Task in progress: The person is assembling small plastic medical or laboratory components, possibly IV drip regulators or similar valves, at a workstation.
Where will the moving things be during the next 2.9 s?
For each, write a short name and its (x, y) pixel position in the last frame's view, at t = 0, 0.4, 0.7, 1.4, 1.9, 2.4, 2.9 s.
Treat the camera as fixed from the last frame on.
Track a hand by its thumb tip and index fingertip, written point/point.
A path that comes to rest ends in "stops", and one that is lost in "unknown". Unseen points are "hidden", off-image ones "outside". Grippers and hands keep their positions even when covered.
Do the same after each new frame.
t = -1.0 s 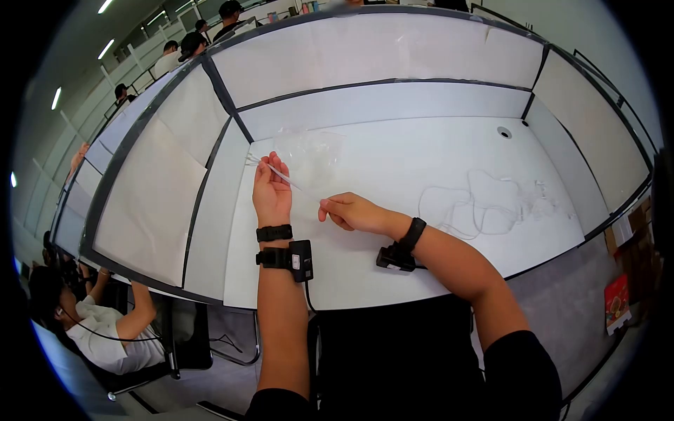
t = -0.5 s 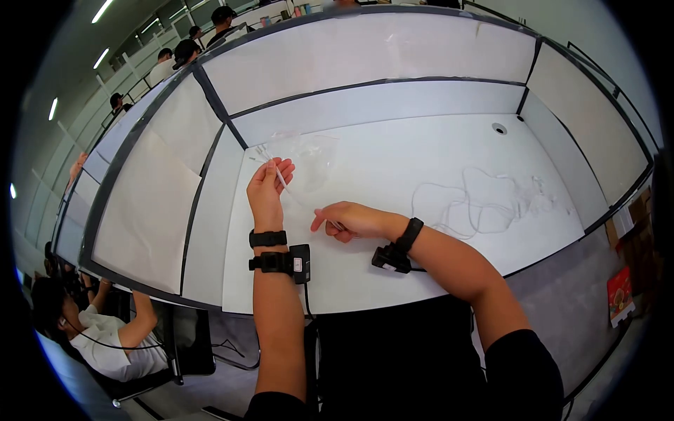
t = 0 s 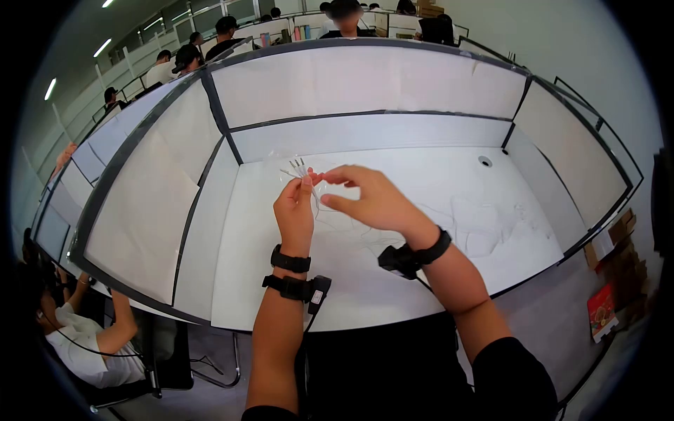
bundle of thin white tubes with connector ends: (311, 186) (307, 186) (311, 190) (296, 194) (291, 197) (288, 206) (309, 200)
left hand: (307, 177)/(315, 177) (301, 176)/(313, 176) (305, 180)/(317, 181) (284, 174)/(292, 174) (278, 177)/(285, 176) (274, 178)/(279, 185) (305, 182)/(305, 177)
right hand: (325, 201)/(326, 181) (312, 189)/(317, 183) (316, 193)/(314, 194) (311, 217)/(319, 218) (315, 208)/(316, 226) (314, 228)/(316, 233) (315, 208)/(311, 203)

